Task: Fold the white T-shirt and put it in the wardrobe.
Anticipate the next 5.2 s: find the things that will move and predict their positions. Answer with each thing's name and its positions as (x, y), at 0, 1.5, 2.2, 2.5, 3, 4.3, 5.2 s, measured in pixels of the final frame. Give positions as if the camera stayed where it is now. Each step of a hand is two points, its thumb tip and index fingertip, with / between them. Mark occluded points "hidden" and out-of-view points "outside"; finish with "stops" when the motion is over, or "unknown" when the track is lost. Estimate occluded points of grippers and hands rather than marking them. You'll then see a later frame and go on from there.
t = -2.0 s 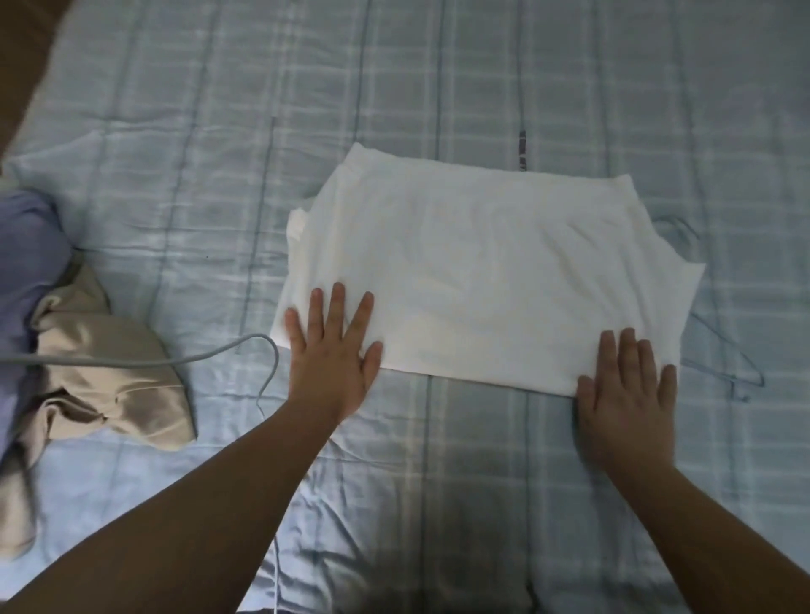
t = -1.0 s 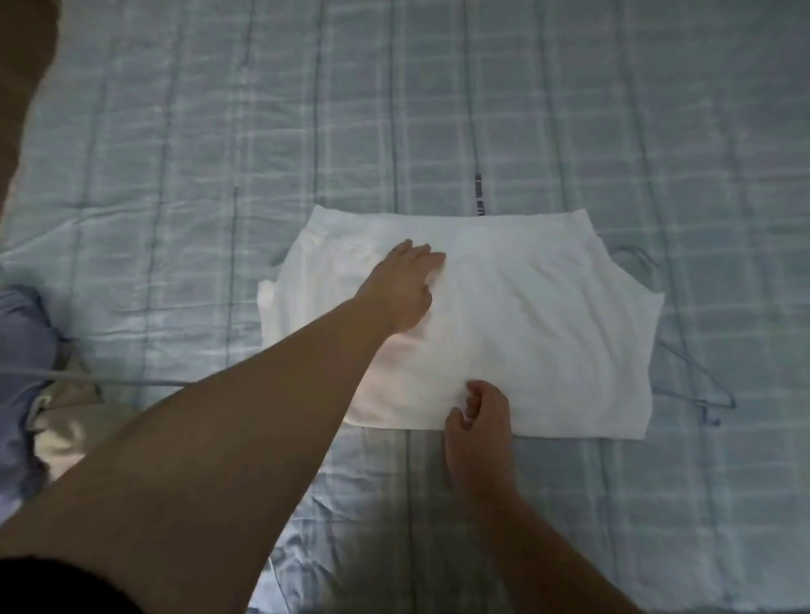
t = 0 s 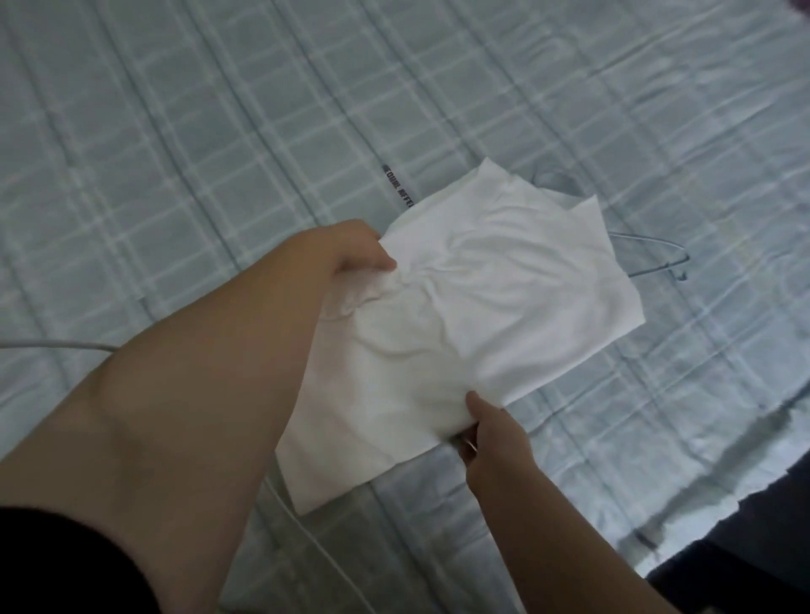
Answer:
white T-shirt: (443, 329) (474, 396) (349, 436) (338, 373) (339, 369) (327, 374) (332, 374)
left hand: (394, 265)/(380, 255) (347, 430)/(331, 334) (207, 449)/(217, 435) (204, 339)/(206, 348) (254, 417)/(237, 437) (282, 362)/(248, 324) (235, 388)/(215, 401)
right hand: (461, 396)/(464, 396) (662, 382)/(647, 352) (436, 311)/(430, 255) (394, 256)/(398, 211) (412, 341)/(430, 336) (361, 343)/(359, 291) (326, 390)/(313, 341)

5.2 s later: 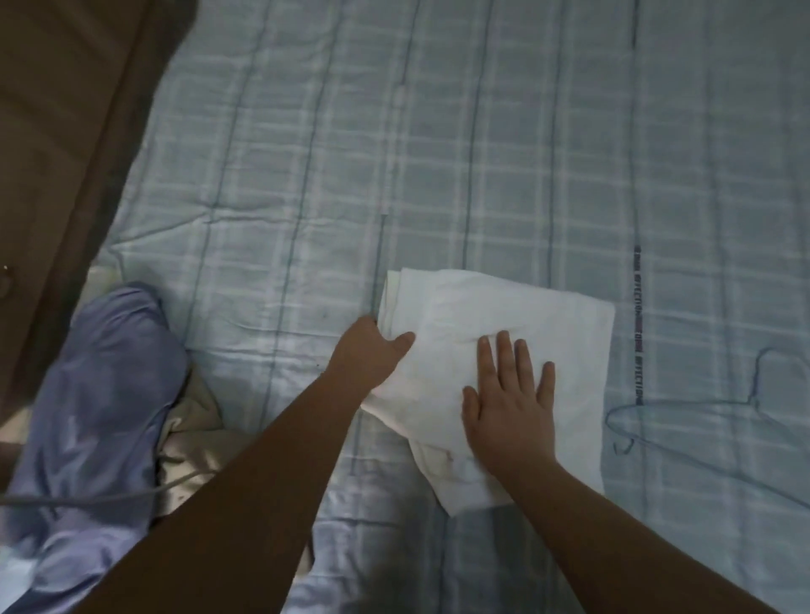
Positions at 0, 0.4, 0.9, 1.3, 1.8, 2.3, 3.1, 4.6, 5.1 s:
white T-shirt: (487, 380) (529, 384) (567, 390) (590, 394) (562, 396) (554, 398) hidden hidden hidden
left hand: (411, 333)/(380, 328) (488, 338)/(475, 306) (609, 384)/(596, 326) (615, 418)/(630, 397) (559, 398)/(534, 353) (556, 347)/(530, 351) unknown
right hand: (473, 388)/(490, 343) (484, 398)/(497, 346) (642, 427)/(671, 367) (615, 373)/(604, 324) (563, 384)/(581, 336) (575, 384)/(579, 343) unknown

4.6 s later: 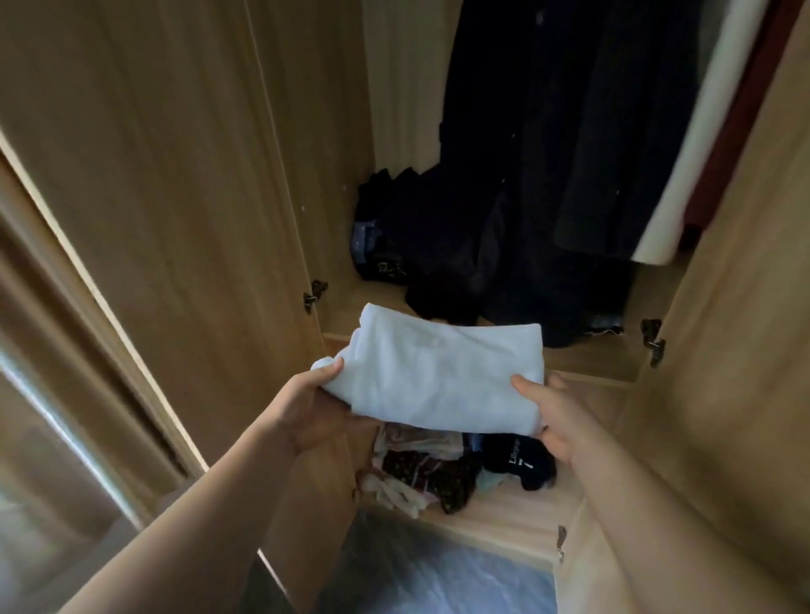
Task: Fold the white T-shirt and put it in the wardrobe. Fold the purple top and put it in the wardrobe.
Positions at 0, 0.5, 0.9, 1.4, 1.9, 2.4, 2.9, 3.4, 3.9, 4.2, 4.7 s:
white T-shirt: (440, 373) (414, 320) (396, 305) (388, 311) (385, 310) (385, 310) (385, 310) (385, 310) hidden hidden hidden
left hand: (344, 357)/(364, 354) (350, 274)/(309, 282) (362, 280)/(357, 290) (398, 313)/(400, 300) (394, 307)/(395, 297) (395, 294)/(392, 276) (419, 324)/(411, 293) (509, 407)/(508, 355) outside unknown
right hand: (509, 376)/(514, 370) (455, 322)/(462, 317) (423, 303)/(430, 303) (408, 307)/(412, 294) (396, 306)/(407, 294) (419, 299)/(426, 282) (475, 328)/(484, 296) (589, 470)/(618, 425) unknown

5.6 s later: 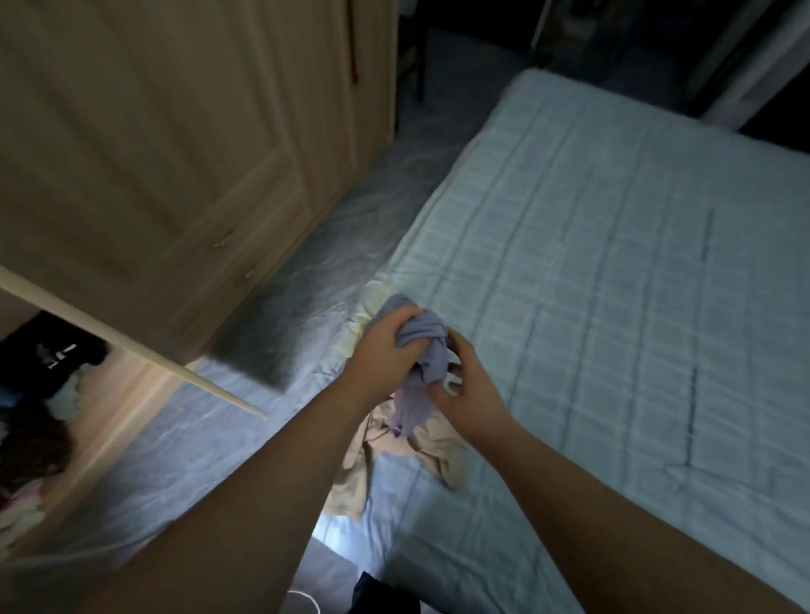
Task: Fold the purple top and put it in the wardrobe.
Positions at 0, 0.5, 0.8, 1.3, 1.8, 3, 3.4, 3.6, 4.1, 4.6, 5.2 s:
purple top: (418, 361) (638, 395) (797, 425) outside outside outside outside (808, 420) (704, 557) outside (754, 602)
left hand: (417, 337)/(424, 340) outside outside outside outside outside outside outside unknown
right hand: (421, 374)/(441, 330) (809, 446)/outside outside outside outside outside outside outside outside unknown

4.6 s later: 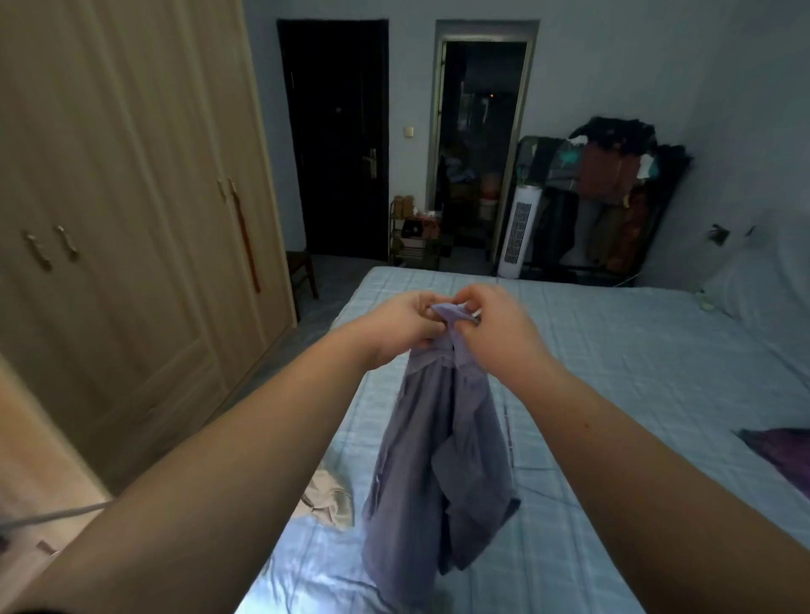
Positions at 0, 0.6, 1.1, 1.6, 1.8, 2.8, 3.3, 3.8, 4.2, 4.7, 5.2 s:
purple top: (433, 456) (441, 445) (463, 416) (439, 411) (450, 408) (480, 396) (445, 397) (347, 363) (315, 369) (409, 476) (477, 515)
left hand: (437, 334)/(458, 317) (451, 420)/(456, 392) (451, 316)/(469, 325) (461, 300)/(469, 319) (454, 308)/(445, 326) (340, 326)/(351, 327) (308, 319)/(325, 314) (205, 319)/(214, 305) (176, 375)/(182, 342) (386, 564)/(394, 546) outside
right hand: (457, 314)/(452, 301) (508, 295)/(497, 297) (536, 338)/(519, 310) (482, 321)/(471, 329) (503, 288)/(489, 294) (646, 295)/(632, 294) (602, 312)/(589, 317) (442, 287)/(436, 291) (425, 288)/(417, 290) (497, 410)/(491, 408) (573, 469)/(559, 463)

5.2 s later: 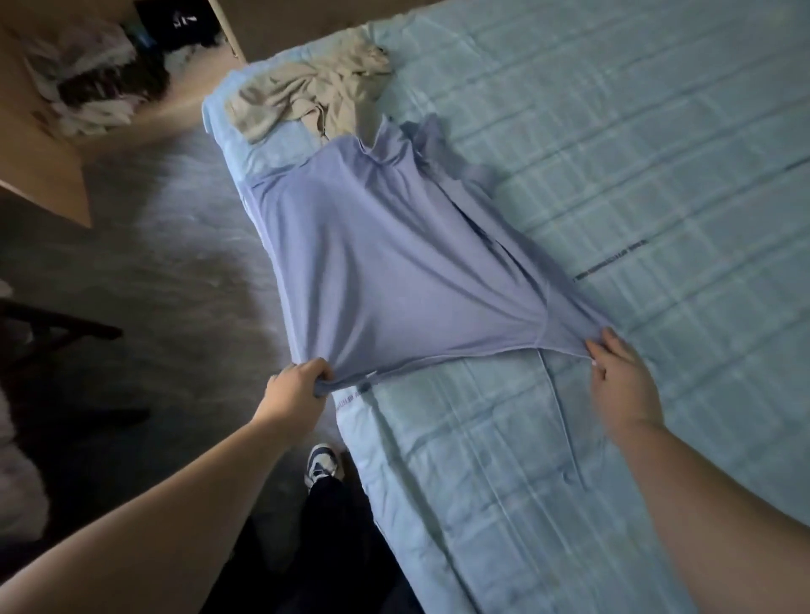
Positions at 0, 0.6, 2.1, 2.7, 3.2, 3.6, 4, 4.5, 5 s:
purple top: (405, 266) (424, 285) (428, 254) (480, 207) (488, 231) (483, 226) (470, 236) (464, 183) (462, 201)
left hand: (314, 393)/(328, 386) (319, 386)/(339, 387) (451, 173)/(451, 169) (537, 112)/(533, 108) (513, 150)/(504, 146) (496, 115)/(495, 112) (464, 128)/(464, 120) (434, 100)/(426, 94) (422, 108)/(417, 113)
right hand: (599, 370)/(593, 348) (566, 411)/(562, 383) (534, 243)/(534, 242) (613, 220)/(612, 220) (594, 262)/(605, 264) (621, 265)/(624, 271) (504, 195)/(531, 187) (440, 146)/(465, 141) (437, 143)/(456, 144)

